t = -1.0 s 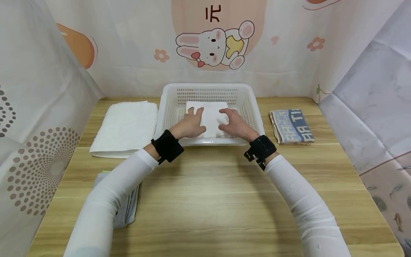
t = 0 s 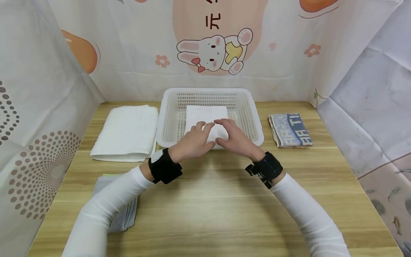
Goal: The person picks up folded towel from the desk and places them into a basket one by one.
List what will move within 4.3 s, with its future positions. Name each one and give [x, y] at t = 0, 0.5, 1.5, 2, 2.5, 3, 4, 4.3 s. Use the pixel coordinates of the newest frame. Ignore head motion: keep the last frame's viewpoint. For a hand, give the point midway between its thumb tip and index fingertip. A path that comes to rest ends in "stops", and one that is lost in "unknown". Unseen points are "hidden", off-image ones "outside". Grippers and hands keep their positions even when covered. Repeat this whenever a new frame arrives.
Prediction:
left hand: [216, 133] [218, 139] [217, 148] [222, 151] [222, 152] [225, 155] [231, 162] [232, 165]
right hand: [219, 130] [223, 135] [229, 140] [236, 143] [261, 137] [277, 133] [309, 131] [315, 131]

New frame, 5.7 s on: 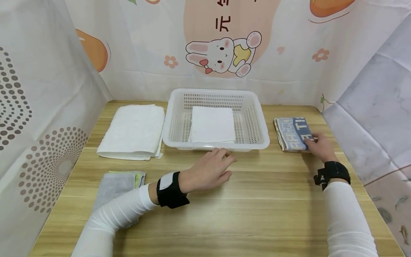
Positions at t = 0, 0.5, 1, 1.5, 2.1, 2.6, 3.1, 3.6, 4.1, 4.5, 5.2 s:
folded blue towel with lettering: [293, 134] [293, 135] [291, 138] [290, 142] [286, 149] [280, 155] [275, 161] [272, 168] [271, 172] [269, 173] [267, 176]
left hand: [237, 168] [237, 168] [239, 170] [240, 170] [239, 170] [239, 169] [243, 170] [242, 172] [244, 175] [244, 177] [247, 180]
right hand: [316, 136] [315, 137] [313, 140] [311, 145] [305, 151] [299, 156] [293, 160] [292, 166] [289, 169] [287, 171] [285, 173]

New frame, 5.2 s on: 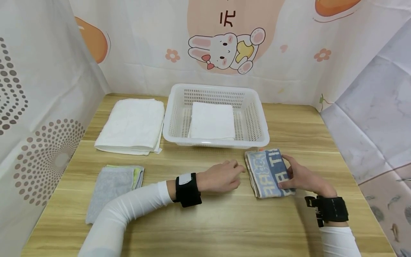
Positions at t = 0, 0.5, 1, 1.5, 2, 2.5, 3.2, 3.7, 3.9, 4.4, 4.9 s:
folded blue towel with lettering: [268, 173] [266, 175] [264, 177] [262, 179] [260, 180] [259, 180] [256, 181] stops
left hand: [247, 177] [249, 180] [249, 184] [249, 187] [251, 187] [250, 186] [248, 177] [246, 175] stops
right hand: [284, 171] [282, 173] [280, 174] [277, 175] [274, 175] [274, 173] [270, 175] [269, 175] stops

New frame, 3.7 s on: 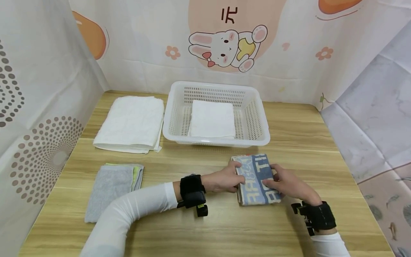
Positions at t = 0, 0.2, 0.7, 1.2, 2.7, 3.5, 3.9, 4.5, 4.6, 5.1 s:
folded blue towel with lettering: [256, 180] [256, 180] [255, 180] [254, 180] [251, 183] [252, 183] [253, 181] [254, 174] [254, 172] [253, 169]
left hand: [247, 174] [246, 173] [244, 171] [246, 173] [250, 181] [249, 183] [251, 181] [252, 175] [252, 172] [252, 169]
right hand: [269, 174] [269, 174] [268, 175] [267, 175] [260, 177] [263, 180] [266, 179] [268, 172] [268, 170] [267, 167]

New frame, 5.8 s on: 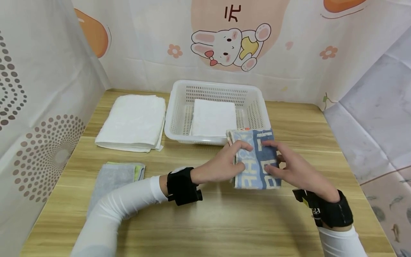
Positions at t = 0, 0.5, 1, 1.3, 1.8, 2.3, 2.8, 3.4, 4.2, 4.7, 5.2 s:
folded blue towel with lettering: [254, 158] [249, 143] [244, 129] [241, 124] [238, 119] [237, 115] [236, 112] [234, 112] [228, 113] [224, 114] [221, 116]
left hand: [252, 157] [246, 141] [238, 126] [236, 118] [234, 115] [233, 111] [233, 108] [232, 108] [225, 109] [223, 111] [221, 114]
right hand: [269, 156] [265, 141] [258, 130] [255, 125] [251, 120] [250, 116] [249, 114] [246, 113] [239, 116] [235, 118] [232, 119]

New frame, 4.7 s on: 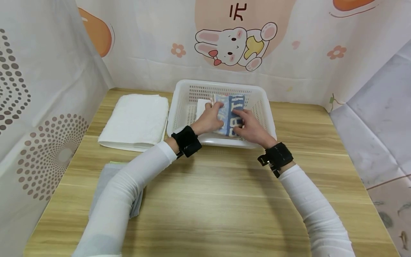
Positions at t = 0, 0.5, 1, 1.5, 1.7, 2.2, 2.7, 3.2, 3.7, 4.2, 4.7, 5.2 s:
left hand: [227, 112] [225, 114] [224, 115] [222, 115] [221, 115] [221, 117] [221, 119] [225, 125] stops
right hand: [239, 119] [235, 120] [234, 120] [234, 121] [234, 121] [234, 122] [234, 122] [234, 123] [234, 123] [234, 123] [236, 127] [237, 134]

